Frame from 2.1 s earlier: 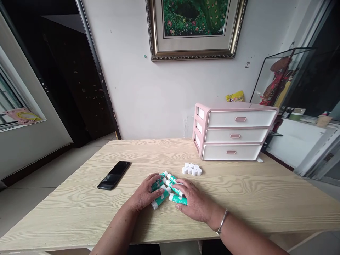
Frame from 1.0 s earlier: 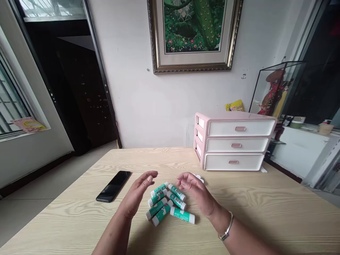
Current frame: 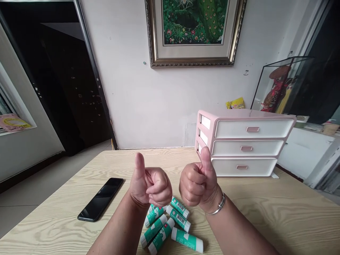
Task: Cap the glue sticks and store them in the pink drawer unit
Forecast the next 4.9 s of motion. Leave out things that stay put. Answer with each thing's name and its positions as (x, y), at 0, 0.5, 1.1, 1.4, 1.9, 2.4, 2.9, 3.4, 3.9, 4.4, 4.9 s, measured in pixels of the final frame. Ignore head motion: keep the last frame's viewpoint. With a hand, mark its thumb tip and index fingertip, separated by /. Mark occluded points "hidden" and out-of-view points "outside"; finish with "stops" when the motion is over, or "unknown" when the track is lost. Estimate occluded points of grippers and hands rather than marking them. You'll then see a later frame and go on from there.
left hand: (139, 153)/(147, 191) (139, 153)/(147, 185) (140, 155)/(147, 187) (141, 156)/(148, 190) (138, 163)/(150, 198) (141, 159)/(150, 194) (140, 158)/(149, 194) (141, 158)/(149, 193) (138, 157)/(148, 191) (138, 157)/(148, 191) (158, 163)/(154, 187)
right hand: (202, 148)/(204, 179) (197, 150)/(198, 178) (194, 152)/(196, 180) (194, 152)/(196, 182) (200, 156)/(203, 191) (196, 155)/(199, 185) (198, 154)/(199, 185) (197, 153)/(197, 184) (200, 152)/(200, 183) (200, 151)/(198, 181) (185, 156)/(190, 178)

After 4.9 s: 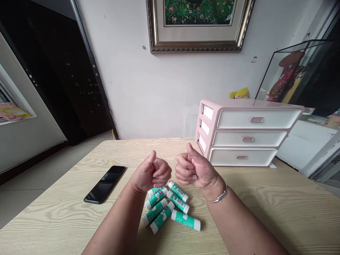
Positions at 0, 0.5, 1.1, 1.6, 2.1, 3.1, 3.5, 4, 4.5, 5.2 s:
green and white glue stick: (155, 191) (155, 191) (155, 191) (162, 186) (161, 185) (169, 182) (170, 185) (171, 187) (151, 183) (142, 181)
white glue stick cap: hidden hidden (205, 181) (205, 181) (207, 176) (181, 176) (178, 178) (177, 181) hidden hidden
left hand: (159, 152)/(155, 174) (160, 185)/(158, 186) (160, 186)/(158, 188) (161, 183)/(159, 187) (161, 186)/(160, 185) (170, 185)/(173, 178) (171, 188)/(174, 180) (176, 190)/(178, 181) (153, 168)/(151, 182) (144, 168)/(142, 177)
right hand: (187, 145)/(190, 167) (201, 163)/(200, 164) (208, 179)/(206, 176) (206, 182)/(204, 178) (206, 177)/(204, 174) (183, 178)/(181, 171) (182, 181)/(179, 173) (179, 186)/(177, 174) (191, 171)/(188, 168) (196, 166)/(193, 166)

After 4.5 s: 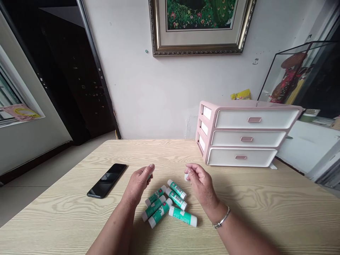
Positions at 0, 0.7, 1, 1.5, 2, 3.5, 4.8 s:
green and white glue stick: (150, 177) (142, 176) (142, 176) (140, 176) (138, 177) (125, 176) (121, 180)
left hand: (152, 165)/(151, 178) (144, 165)/(143, 174) (143, 165)/(142, 175) (140, 162)/(141, 175) (138, 164)/(139, 177) (125, 176)/(123, 174) (160, 175)/(158, 179)
right hand: (189, 169)/(187, 166) (195, 164)/(192, 164) (197, 163)/(193, 163) (196, 164)/(192, 164) (195, 164)/(191, 164) (186, 177)/(182, 177) (178, 189)/(177, 182)

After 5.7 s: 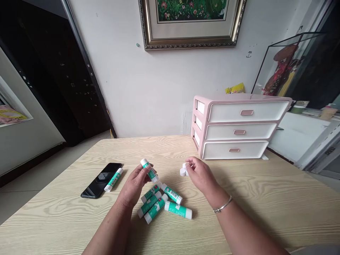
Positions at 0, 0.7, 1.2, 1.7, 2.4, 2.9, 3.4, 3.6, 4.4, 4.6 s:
green and white glue stick: (149, 171) (147, 175) (157, 177) (159, 180) (156, 181) (142, 179) (141, 179) (140, 175) (123, 175) (123, 176)
white glue stick cap: hidden (193, 174) (173, 171) (166, 176) (161, 177) (144, 173) (143, 173) (139, 173) (127, 171) (126, 172)
left hand: (150, 166)/(153, 167) (152, 171)/(154, 169) (163, 181)/(163, 182) (163, 185)/(165, 185) (164, 175)/(160, 187) (143, 168)/(144, 184) (142, 168)/(143, 184) (141, 164)/(142, 178) (123, 176)/(119, 177) (123, 177)/(119, 176)
right hand: (188, 165)/(186, 162) (194, 174)/(193, 173) (173, 174)/(172, 167) (170, 179)/(167, 171) (167, 184)/(164, 172) (176, 173)/(172, 170) (180, 169)/(174, 169) (180, 169)/(175, 169) (187, 162)/(183, 161) (194, 157)/(190, 157)

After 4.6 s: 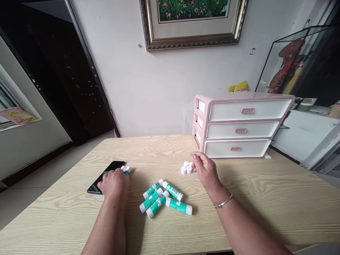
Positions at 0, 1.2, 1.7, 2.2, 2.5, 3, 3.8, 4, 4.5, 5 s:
green and white glue stick: (153, 188) (157, 185) (156, 185) (157, 173) (159, 176) (160, 178) (143, 174) (143, 175) (139, 172) (128, 173)
white glue stick cap: hidden (197, 167) (197, 161) (174, 167) (169, 169) (166, 174) (152, 170) (149, 169) (143, 168) (131, 169)
left hand: (126, 174)/(123, 173) (157, 185)/(155, 187) (157, 186)/(156, 185) (161, 175)/(162, 171) (165, 179)/(166, 174) (168, 181)/(170, 175) (145, 165)/(146, 177) (144, 164)/(145, 176) (140, 173)/(138, 175) (129, 175)/(126, 173)
right hand: (195, 155)/(191, 155) (198, 169)/(195, 165) (196, 161)/(196, 159) (175, 169)/(174, 163) (172, 173)/(170, 165) (169, 177)/(165, 170) (178, 167)/(174, 167) (179, 165)/(176, 166) (182, 164)/(178, 164) (199, 154)/(196, 153)

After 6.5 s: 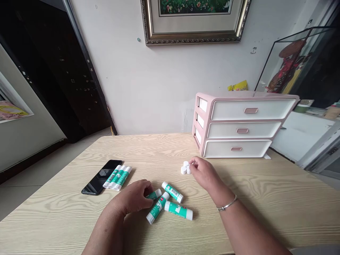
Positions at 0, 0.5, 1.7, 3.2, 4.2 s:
green and white glue stick: (152, 197) (149, 181) (158, 179) (138, 179) (131, 175)
white glue stick cap: (192, 164) (192, 165) (167, 174) (140, 172) (134, 170)
left hand: (149, 201)/(149, 197) (153, 179)/(152, 180) (163, 185)/(167, 181) (140, 166)/(141, 181) (133, 175)/(128, 175)
right hand: (193, 165)/(190, 164) (195, 170)/(188, 162) (170, 176)/(168, 169) (178, 169)/(174, 169) (185, 162)/(181, 163)

